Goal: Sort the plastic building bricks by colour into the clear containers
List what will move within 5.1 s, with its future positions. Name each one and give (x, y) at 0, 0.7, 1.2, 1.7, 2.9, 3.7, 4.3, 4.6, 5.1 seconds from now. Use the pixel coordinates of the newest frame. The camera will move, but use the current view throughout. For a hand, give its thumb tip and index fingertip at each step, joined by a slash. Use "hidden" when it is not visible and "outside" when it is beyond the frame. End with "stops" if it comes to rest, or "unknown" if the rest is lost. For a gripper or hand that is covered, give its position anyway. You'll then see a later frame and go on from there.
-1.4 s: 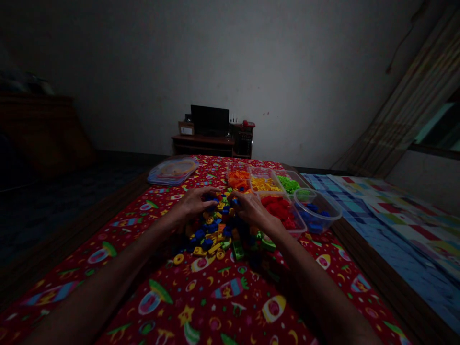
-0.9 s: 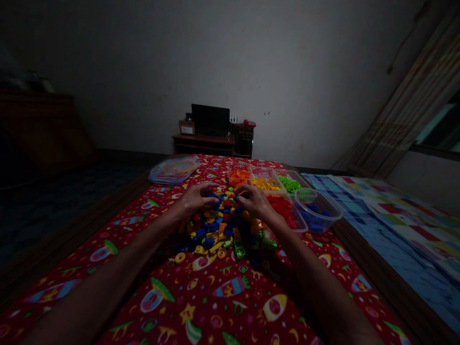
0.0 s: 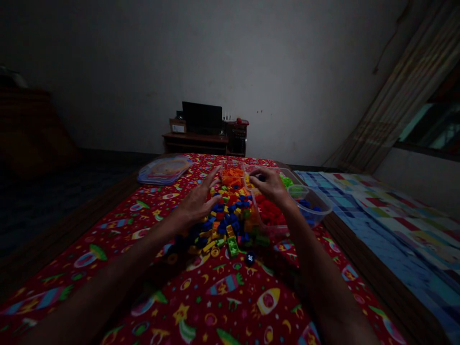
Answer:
small green brick: hidden hidden hidden (233, 192) (277, 181) hidden hidden hidden hidden
left hand: (222, 196)/(221, 168) (194, 208)/(197, 197) (208, 207)/(215, 203) (204, 198)/(207, 195) (193, 187)/(196, 186) (207, 207)/(209, 202) (208, 209)/(210, 207) (206, 201)/(203, 200) (212, 199)/(210, 193)
right hand: (251, 178)/(249, 179) (253, 185)/(248, 185) (221, 205)/(213, 204) (238, 193)/(233, 194) (270, 184)/(270, 182) (225, 213)/(220, 210) (232, 204)/(224, 202) (219, 215)/(214, 216) (215, 208)/(210, 195)

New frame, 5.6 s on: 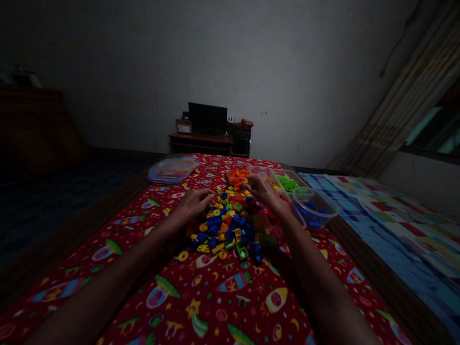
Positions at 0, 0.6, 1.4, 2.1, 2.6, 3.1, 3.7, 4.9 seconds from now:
small yellow brick: hidden hidden hidden (213, 205) (223, 202) (259, 172) hidden hidden
left hand: (217, 196)/(217, 199) (210, 207)/(216, 204) (211, 208)/(216, 207) (214, 205)/(214, 208) (225, 201)/(217, 211) (195, 188)/(188, 197) (207, 201)/(210, 198) (217, 204)/(221, 199)
right hand: (244, 185)/(247, 189) (241, 194)/(237, 196) (232, 216)/(228, 210) (226, 218)/(223, 215) (223, 209)/(220, 203) (256, 175)/(256, 173) (235, 204)/(231, 207) unknown

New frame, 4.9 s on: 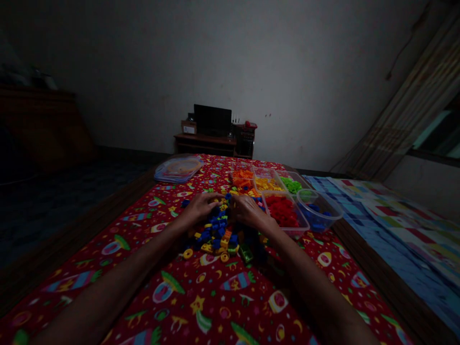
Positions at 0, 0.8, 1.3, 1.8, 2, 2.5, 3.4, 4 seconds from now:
pile of mixed-colour bricks: (225, 232) (225, 232) (225, 232) (225, 232) (225, 232) (231, 222) (234, 226) (234, 226)
left hand: (221, 204)/(225, 199) (225, 189)/(233, 194) (219, 187)/(227, 187) (209, 182)/(211, 181) (208, 183)/(211, 182) (192, 210)/(195, 206) (217, 186)/(220, 182) (204, 202)/(206, 199)

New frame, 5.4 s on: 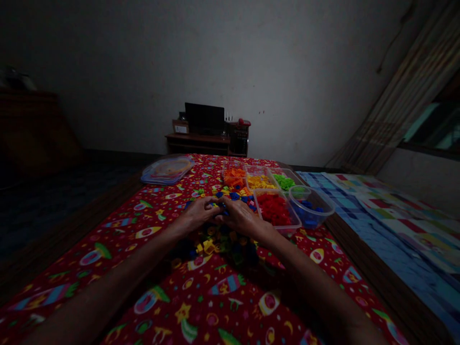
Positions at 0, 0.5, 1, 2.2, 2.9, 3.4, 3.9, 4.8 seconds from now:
few blue bricks: (218, 204) (248, 187) (312, 196) hidden hidden hidden hidden hidden
few blue bricks: hidden hidden hidden hidden (219, 197) (221, 195) (221, 195) (314, 183)
left hand: (226, 209)/(225, 204) (217, 195)/(219, 194) (195, 200)/(197, 198) (200, 204)/(201, 200) (216, 199)/(221, 196) (216, 197)/(216, 187) (211, 190)/(216, 189) (209, 194)/(211, 194)
right hand: (220, 219)/(215, 207) (245, 194)/(242, 187) (311, 188)/(309, 184) (239, 200)/(230, 200) (224, 197)/(219, 191) (220, 199)/(216, 196) (220, 199)/(216, 195) (311, 183)/(307, 184)

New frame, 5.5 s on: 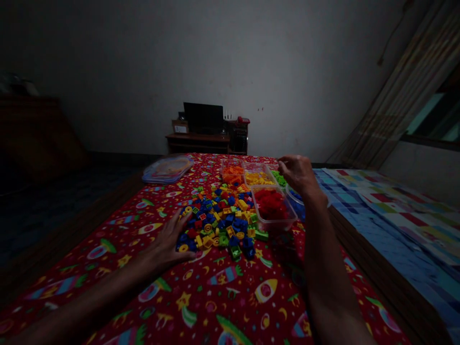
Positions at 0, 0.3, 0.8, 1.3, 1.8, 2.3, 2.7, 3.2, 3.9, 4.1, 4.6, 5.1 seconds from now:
pile of mixed-colour bricks: (219, 221) (227, 219) (226, 222) (214, 224) (214, 224) (214, 224) (214, 224) (214, 224) (214, 224) (214, 224) (214, 224) (216, 212)
few blue bricks: hidden hidden hidden hidden (222, 201) (221, 199) (222, 194) (220, 197) (254, 176) (300, 168) hidden hidden
left hand: (193, 252)/(191, 215) (217, 220)/(212, 199) (216, 178)/(218, 174) (201, 209)/(204, 202) (201, 205)/(205, 203) (208, 210)/(213, 207) (214, 207)/(214, 207) (221, 196)/(220, 194) (217, 189)/(218, 193) (216, 188)/(217, 192) (217, 189)/(218, 191) (259, 259)/(261, 260)
right hand: (279, 163)/(275, 165) (271, 166)/(266, 169) (237, 196)/(230, 193) (235, 200)/(231, 198) (218, 207)/(216, 201) (224, 209)/(220, 201) (223, 202)/(220, 197) (215, 204)/(210, 194) (251, 176)/(247, 178) (295, 168)/(293, 166) (307, 165)/(302, 167) (285, 162)/(281, 163)

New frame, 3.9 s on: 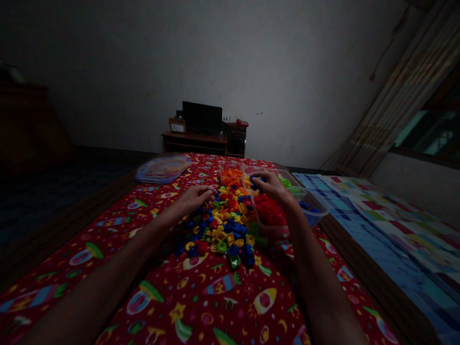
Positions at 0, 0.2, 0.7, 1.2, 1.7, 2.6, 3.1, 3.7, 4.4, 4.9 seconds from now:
pile of mixed-colour bricks: (218, 227) (218, 227) (218, 227) (217, 216) (221, 222) (218, 228) stops
few blue bricks: (255, 180) (301, 174) hidden hidden hidden hidden hidden hidden hidden hidden
small yellow brick: hidden hidden hidden hidden hidden hidden (239, 198) (266, 182) hidden hidden
left hand: (216, 192)/(217, 196) (216, 191)/(216, 195) (216, 192)/(217, 194) (258, 267)/(260, 267) (224, 211)/(227, 208) (209, 216)/(211, 220) (219, 211)/(216, 215) (221, 198)/(222, 201) (211, 201)/(215, 201) (211, 215)/(212, 216)
right hand: (252, 180)/(248, 182) (296, 173)/(293, 172) (308, 172)/(303, 173) (287, 168)/(282, 169) (254, 184)/(249, 186) (235, 211)/(237, 214) (236, 213)/(235, 212) (265, 187)/(263, 183) (258, 169)/(259, 167) (242, 210)/(235, 204)

